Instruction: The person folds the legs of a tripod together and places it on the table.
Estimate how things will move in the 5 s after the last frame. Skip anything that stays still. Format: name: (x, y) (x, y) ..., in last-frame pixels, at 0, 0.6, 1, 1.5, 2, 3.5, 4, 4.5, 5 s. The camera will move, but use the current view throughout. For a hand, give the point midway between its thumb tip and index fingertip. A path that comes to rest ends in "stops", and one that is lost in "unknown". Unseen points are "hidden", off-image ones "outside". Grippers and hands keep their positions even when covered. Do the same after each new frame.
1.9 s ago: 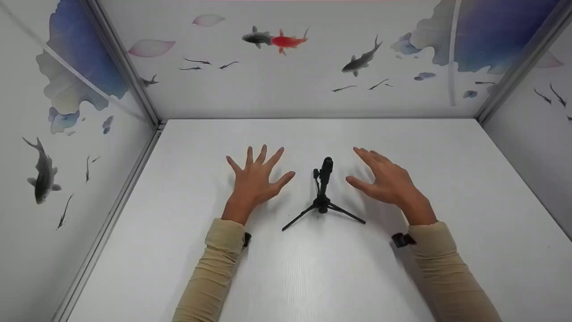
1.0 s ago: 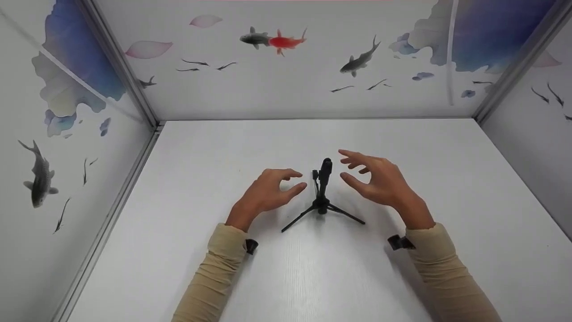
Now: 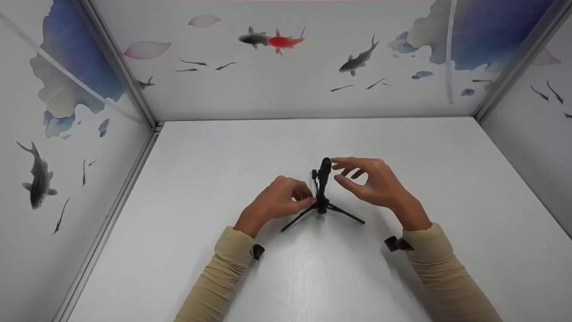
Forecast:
right hand: (337, 172) (332, 175) (330, 179) stops

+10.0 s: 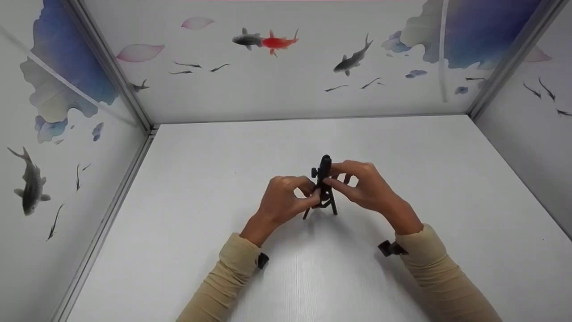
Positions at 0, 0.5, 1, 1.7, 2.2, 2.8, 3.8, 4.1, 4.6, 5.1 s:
left hand: (320, 192) (320, 191) (319, 191) (319, 199) (318, 204) (320, 204) stops
right hand: (328, 181) (328, 180) (327, 181) (337, 178) (330, 207) (329, 206) (328, 206) (330, 208) stops

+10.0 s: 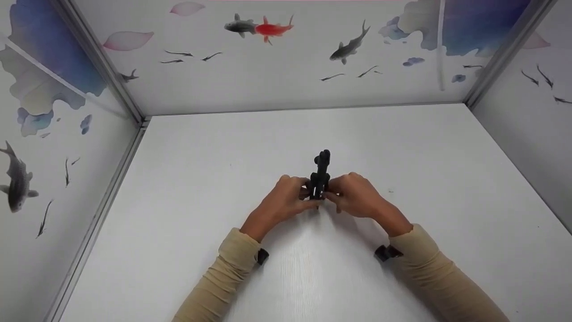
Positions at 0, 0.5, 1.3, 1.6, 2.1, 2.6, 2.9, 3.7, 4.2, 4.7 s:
small black tripod: (320, 178) (319, 178) (320, 178) (320, 178) (320, 178) (318, 177) (314, 178) (308, 190) (308, 193) (307, 194)
left hand: (323, 198) (323, 197) (324, 197) (323, 173) (328, 159) (319, 159) (307, 159) (284, 181) (282, 190) (281, 192)
right hand: (326, 198) (324, 197) (325, 199) (325, 200) (325, 200) (332, 198) (338, 196) (342, 193) stops

